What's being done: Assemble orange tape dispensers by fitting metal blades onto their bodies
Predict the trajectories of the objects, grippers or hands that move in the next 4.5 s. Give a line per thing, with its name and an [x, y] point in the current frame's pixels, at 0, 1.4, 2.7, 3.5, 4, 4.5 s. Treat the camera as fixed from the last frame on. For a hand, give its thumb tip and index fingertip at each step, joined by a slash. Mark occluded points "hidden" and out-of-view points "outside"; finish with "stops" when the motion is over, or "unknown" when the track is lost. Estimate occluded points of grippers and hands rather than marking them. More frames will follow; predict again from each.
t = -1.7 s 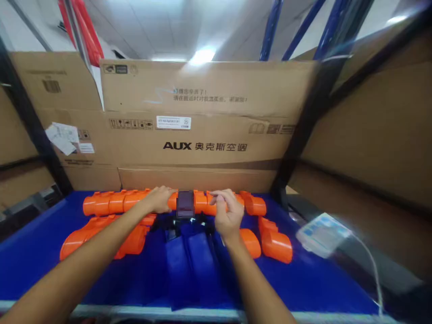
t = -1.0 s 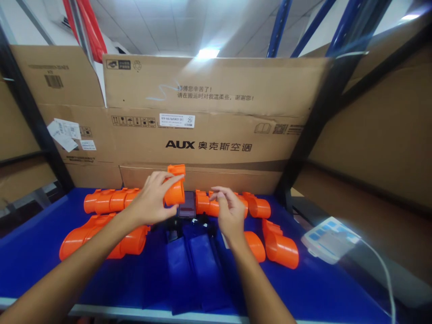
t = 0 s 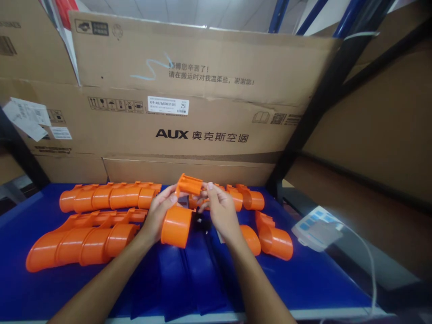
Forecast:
orange tape dispenser body: [180, 213] [173, 210] [163, 214] [172, 223] stops
metal blade: [221, 237] [219, 234] [194, 181] stops
left hand: [179, 194]/[184, 186] [165, 193]/[162, 175] [156, 192]/[158, 181] [169, 196]/[167, 183] stops
right hand: [207, 183]/[196, 187] [224, 234]/[219, 219] [200, 183]/[202, 182] [200, 185]/[203, 183] [200, 185]/[209, 180] [199, 185]/[203, 184]

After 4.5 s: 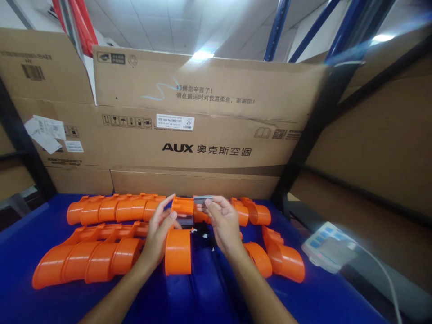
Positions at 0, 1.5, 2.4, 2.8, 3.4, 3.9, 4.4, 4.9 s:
orange tape dispenser body: [178, 238] [176, 235] [187, 241] [186, 238] [172, 238] [169, 236] [169, 235] [183, 243]
metal blade: [203, 198] [192, 195] [188, 198] [187, 197] [182, 196] [180, 195] [179, 195] [184, 199]
black roller: hidden hidden hidden hidden hidden [202, 229] [205, 223] [202, 202]
left hand: [175, 209]/[174, 197] [172, 207]/[168, 194] [182, 213]/[177, 197] [183, 212]/[177, 197] [173, 206]/[171, 196] [170, 204]/[170, 197] [168, 203]/[168, 195] [180, 212]/[177, 200]
right hand: [206, 200]/[209, 199] [210, 202]/[203, 198] [202, 206]/[195, 204] [202, 206]/[193, 202] [209, 229]/[200, 224] [209, 229]/[200, 226] [214, 223]/[210, 222] [211, 207]/[209, 201]

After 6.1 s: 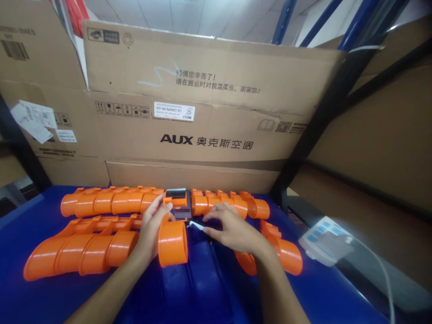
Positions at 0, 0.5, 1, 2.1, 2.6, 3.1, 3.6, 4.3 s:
orange tape dispenser body: [172, 232] [174, 234] [174, 233] [178, 239] [178, 239] [179, 243] [181, 242] [178, 257]
black roller: [175, 193] [178, 195] [178, 195] [177, 199] [177, 199] [180, 202] [181, 202] hidden
small blue side cover: hidden hidden hidden [196, 197] [193, 209] [195, 209] [193, 209] [189, 215]
left hand: [173, 202]/[171, 200] [173, 202]/[172, 196] [174, 203]/[172, 196] [178, 204]/[171, 193] [178, 205]/[171, 193] [180, 208]/[175, 195] [181, 207]/[175, 194] [186, 215]/[192, 203]
right hand: [206, 226]/[203, 220] [203, 230]/[204, 230] [201, 225]/[205, 226] [197, 202]/[200, 197] [193, 210]/[194, 214] [195, 214]/[193, 216] [193, 214]/[195, 219] [192, 210]/[194, 201]

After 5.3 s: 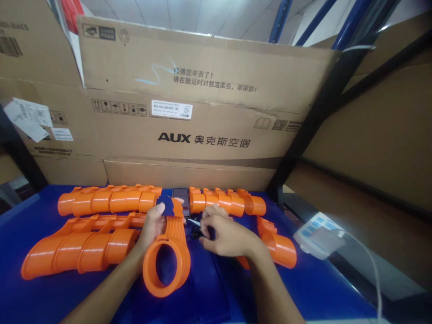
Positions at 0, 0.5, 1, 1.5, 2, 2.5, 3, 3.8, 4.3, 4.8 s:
orange tape dispenser body: [170, 259] [167, 262] [171, 249] [189, 229] [192, 221] [188, 221] [171, 204] [169, 205] [201, 200] [166, 189]
small blue side cover: [174, 212] [167, 212] [165, 202] [171, 202] [171, 204] [169, 208] hidden hidden hidden hidden
long blue plastic guard: hidden [202, 230] [188, 211] [197, 191] [195, 200] [192, 204] [186, 211] [185, 212] [213, 179] [181, 181]
right hand: [205, 239]/[209, 239] [214, 205]/[219, 211] [197, 201]/[197, 197] [200, 201]/[203, 193] [197, 205]/[197, 195] [193, 213]/[192, 193] [189, 221]/[188, 196] [186, 223]/[186, 197] [218, 193]/[199, 187] [230, 188]/[203, 195]

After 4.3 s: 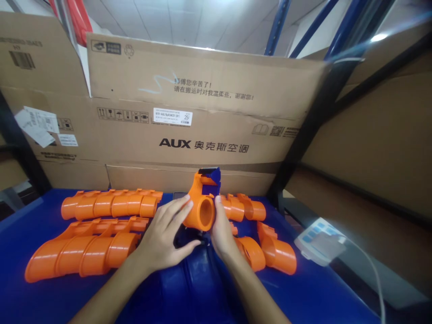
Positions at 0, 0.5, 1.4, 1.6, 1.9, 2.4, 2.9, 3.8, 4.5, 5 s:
orange tape dispenser body: [200, 203] [173, 195] [166, 201] stops
long blue plastic guard: [212, 183] [181, 185] hidden hidden hidden hidden hidden hidden hidden hidden
orange tape dispenser body: [147, 201] [147, 201] [147, 201] [147, 201] [147, 201] [152, 202] [185, 205] [165, 227] [163, 227] [162, 232]
metal blade: hidden [196, 227] [196, 227] [196, 227] [196, 227] [196, 227] [196, 227] [196, 227] [198, 228] [194, 201]
left hand: [194, 238]/[192, 202] [166, 205]/[172, 180] [163, 210]/[171, 191] [163, 211]/[171, 192] [155, 212]/[168, 190] [145, 212]/[160, 191] [167, 216]/[186, 193] [163, 201]/[164, 194] [164, 201]/[164, 195] [170, 204]/[168, 192]
right hand: [217, 197]/[198, 191] [228, 192]/[202, 199] [228, 191]/[204, 203] [230, 191]/[204, 203] [229, 193]/[205, 204] [227, 192]/[205, 201] [211, 193]/[203, 192] [204, 216]/[202, 217] [206, 224]/[204, 225] [202, 201]/[206, 203]

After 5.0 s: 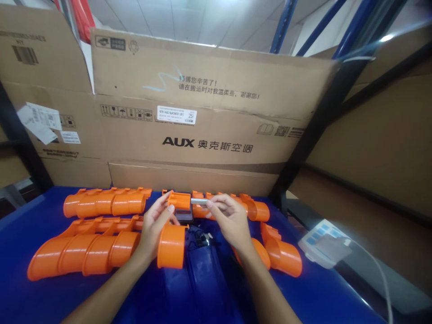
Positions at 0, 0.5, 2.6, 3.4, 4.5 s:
orange tape dispenser body: [172, 234] [176, 237] [158, 225] [161, 229] [181, 249]
metal blade: [199, 202] [201, 198] [167, 186] [172, 189] [180, 198]
black roller: hidden hidden hidden [207, 235] [193, 204]
left hand: [174, 204]/[171, 192] [176, 206]/[174, 193] [157, 195]/[159, 208] [163, 197]/[166, 198] [181, 212]/[176, 197]
right hand: [207, 201]/[210, 203] [208, 198]/[208, 197] [200, 228]/[198, 229] [205, 238]/[204, 236] [204, 208]/[201, 200]

